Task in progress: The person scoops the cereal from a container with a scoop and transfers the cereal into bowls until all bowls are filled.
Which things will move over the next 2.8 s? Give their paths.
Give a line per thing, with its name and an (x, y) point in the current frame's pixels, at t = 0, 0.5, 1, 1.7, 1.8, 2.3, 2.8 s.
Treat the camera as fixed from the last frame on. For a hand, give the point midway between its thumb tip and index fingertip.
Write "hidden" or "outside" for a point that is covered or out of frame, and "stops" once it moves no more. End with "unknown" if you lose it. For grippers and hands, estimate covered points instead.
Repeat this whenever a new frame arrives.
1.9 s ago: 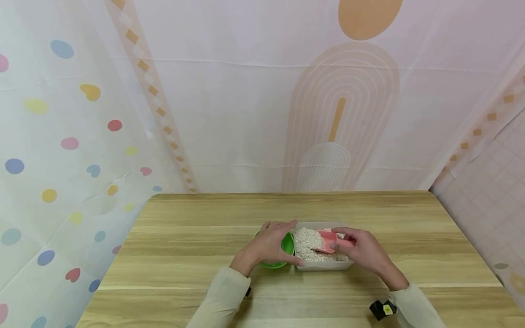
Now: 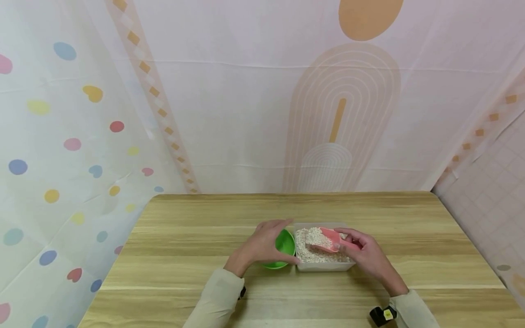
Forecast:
left hand: (284, 238) (261, 231) (253, 238) (254, 243) stops

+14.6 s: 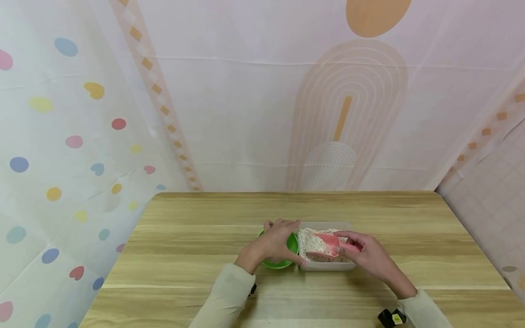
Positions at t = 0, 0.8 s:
left hand: (291, 240) (271, 232)

